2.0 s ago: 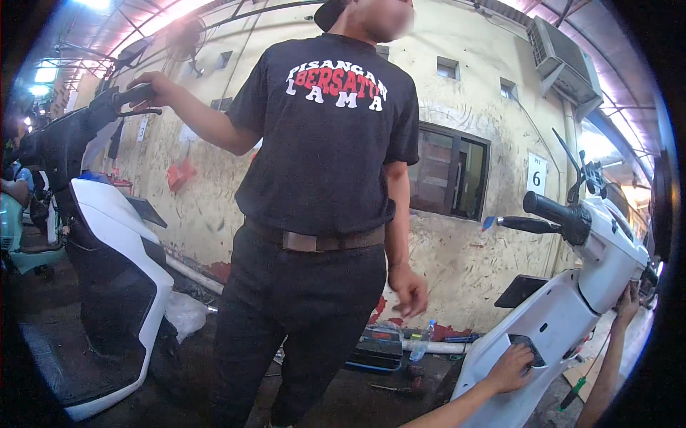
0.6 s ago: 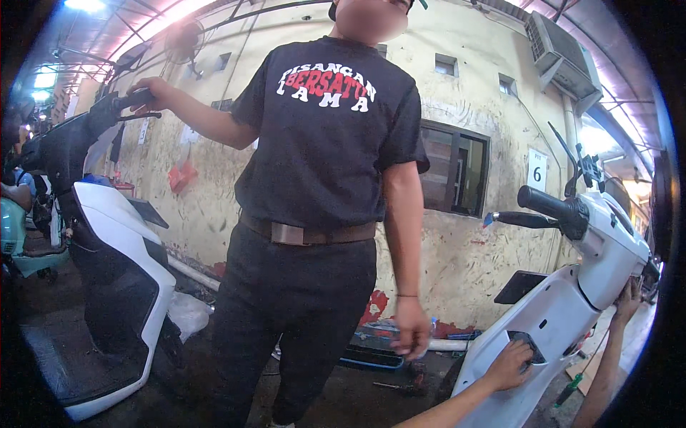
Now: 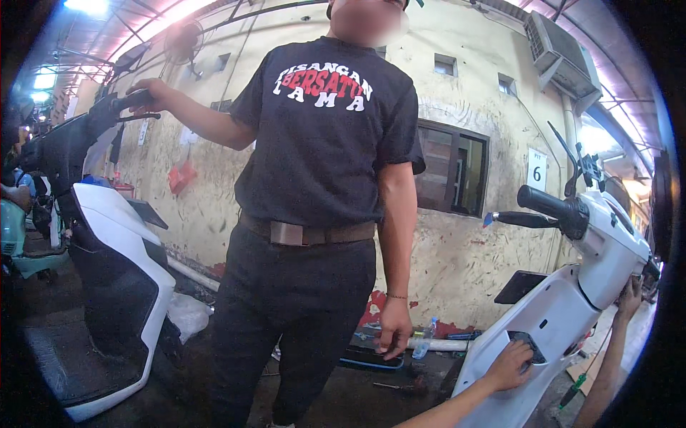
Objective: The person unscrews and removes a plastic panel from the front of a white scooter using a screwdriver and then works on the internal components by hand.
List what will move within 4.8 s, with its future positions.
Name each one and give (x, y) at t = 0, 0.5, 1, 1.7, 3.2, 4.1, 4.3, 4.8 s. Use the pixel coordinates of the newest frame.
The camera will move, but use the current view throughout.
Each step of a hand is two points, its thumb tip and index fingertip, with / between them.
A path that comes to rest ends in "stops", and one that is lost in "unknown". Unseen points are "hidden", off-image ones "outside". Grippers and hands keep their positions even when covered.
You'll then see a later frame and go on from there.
long green-handled screwdriver: (595, 356) (591, 343) (594, 344) (589, 347) (590, 332) (481, 338) (490, 320) (386, 289)
left hand: (527, 367)/(527, 358) (524, 365)/(524, 358) (526, 365)/(526, 357) (522, 370)/(521, 363) (516, 363)/(515, 361) outside outside outside
right hand: (626, 282)/(635, 276) (619, 286)/(635, 275) (624, 280)/(633, 271) (623, 285)/(630, 274) (623, 280)/(624, 273) (520, 301)/(531, 265) (504, 302)/(502, 286) outside

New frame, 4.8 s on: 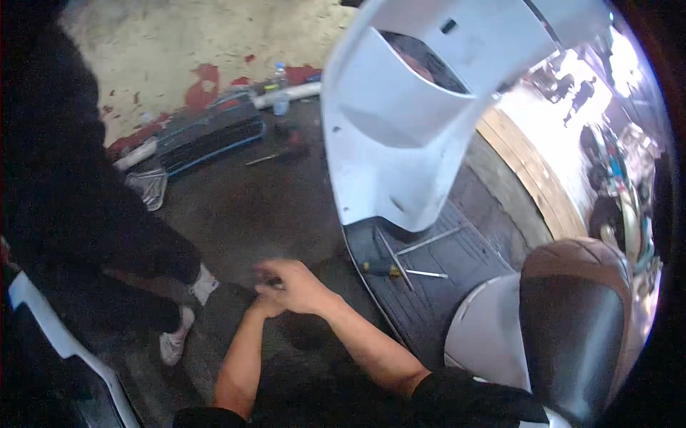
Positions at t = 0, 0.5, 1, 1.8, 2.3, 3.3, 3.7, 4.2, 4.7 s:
black T-handle socket wrench: hidden hidden hidden hidden hidden (143, 227) (151, 235) (132, 224) (206, 176)
left hand: (295, 300)/(294, 286) (298, 301)/(290, 290) (300, 303)/(294, 292) (196, 309)/(189, 297) unknown
right hand: (253, 285)/(252, 261) (414, 240)/(435, 234) (422, 234)/(431, 231) (302, 224)/(307, 209) unknown

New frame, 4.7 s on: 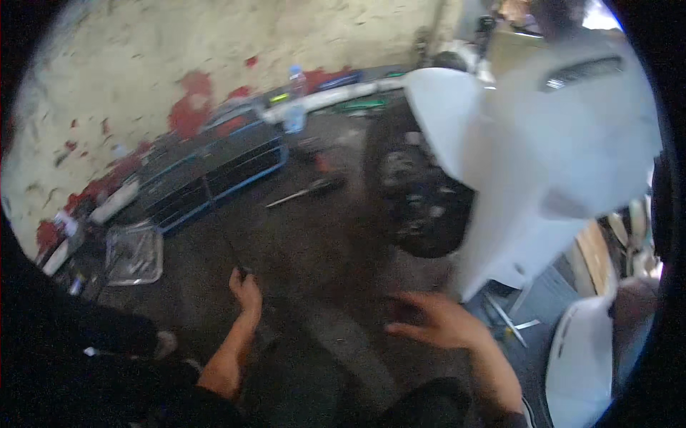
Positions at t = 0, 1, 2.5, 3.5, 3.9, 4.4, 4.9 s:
right hand: (393, 329)/(394, 292) (569, 317)/(566, 293) (648, 254)/(643, 225) unknown

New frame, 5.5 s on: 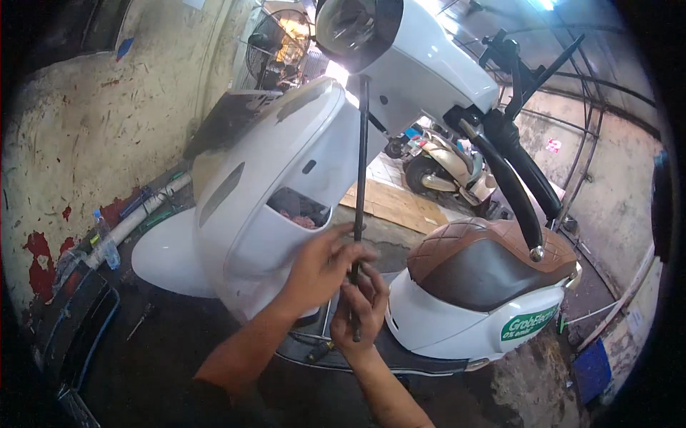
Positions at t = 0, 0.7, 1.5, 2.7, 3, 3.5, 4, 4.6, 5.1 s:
left hand: (356, 242)/(359, 226) (382, 259)/(379, 220) (378, 253)/(380, 220) (371, 238)/(362, 218) (374, 233)/(376, 206) (364, 206)/(368, 188) (357, 130)/(368, 119) (366, 111)/(381, 118) (350, 105)/(378, 115)
right hand: (346, 296)/(350, 278) (354, 276)/(358, 268) (360, 301)/(361, 286) (354, 305)/(373, 289) (325, 290)/(342, 274) (359, 302)/(330, 287) (339, 288)/(356, 273) (323, 289)/(320, 274) (343, 295)/(321, 277)

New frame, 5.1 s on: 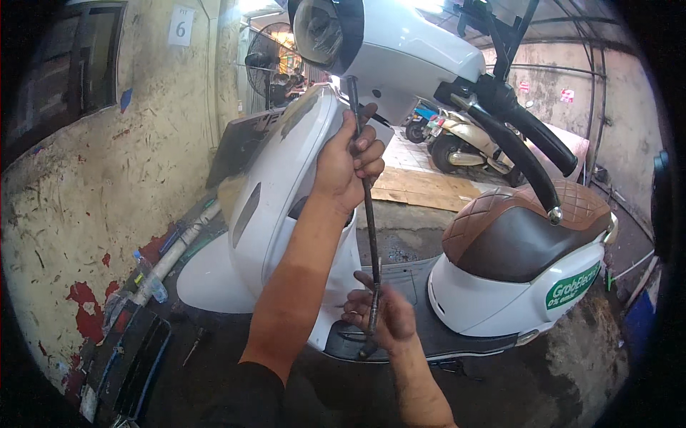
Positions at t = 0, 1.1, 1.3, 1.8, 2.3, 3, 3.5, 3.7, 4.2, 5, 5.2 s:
black T-handle socket wrench: (368, 195) (367, 198) (367, 195) (377, 193) (376, 191) (380, 187) (387, 188) (375, 192) (395, 260) (435, 364) (405, 375)
left hand: (345, 110)/(374, 112) (364, 139)/(367, 142) (364, 138)/(367, 141) (375, 141)/(376, 143) (375, 138)/(375, 140) (380, 169)/(383, 162) (380, 168)/(371, 153) (357, 140)/(359, 130) (372, 148)/(384, 149) (364, 338)/(359, 329) (362, 345)/(366, 336)
right hand: (378, 288)/(356, 274) (375, 233)/(362, 223) (377, 230)/(363, 220) (386, 230)/(371, 220) (387, 228)/(374, 218) (381, 222)/(371, 226) (373, 225)/(375, 211) (376, 218)/(367, 211) (392, 295)/(390, 287) (443, 367)/(431, 363) (416, 387)/(396, 385)

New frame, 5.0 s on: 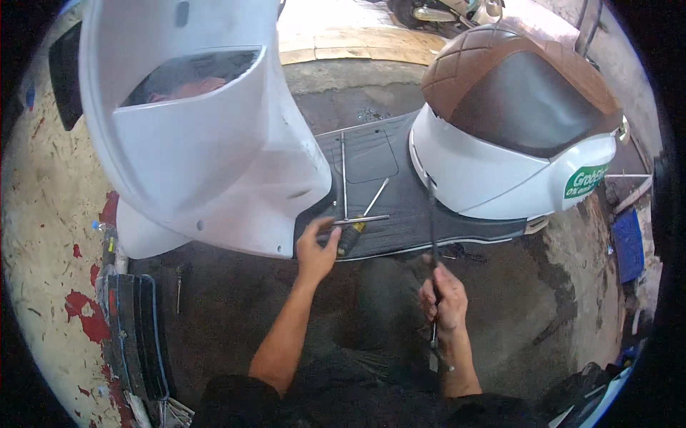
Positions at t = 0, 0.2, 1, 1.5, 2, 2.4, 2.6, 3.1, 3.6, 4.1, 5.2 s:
black T-handle socket wrench: (434, 262) (399, 285) (367, 307) (374, 301) (373, 297) (371, 302) (371, 304) (375, 308) (375, 296) (362, 316) (354, 293)
left hand: (340, 231)/(332, 219) (336, 246)/(339, 231) (342, 284)/(336, 249) (334, 284)/(324, 253) (290, 270)/(318, 255) (289, 269)/(315, 261) (291, 270)/(315, 261) (293, 275)/(317, 258) (293, 255)/(328, 257) (282, 257)/(310, 257) (292, 263)/(287, 261)
right hand: (445, 268)/(429, 259) (414, 303)/(388, 298) (393, 340)/(368, 335) (401, 332)/(391, 306) (412, 324)/(404, 296) (408, 331)/(400, 302) (409, 333)/(402, 305) (411, 337)/(403, 309) (399, 323)/(392, 294) (370, 331)/(374, 317) (379, 315)/(372, 297)

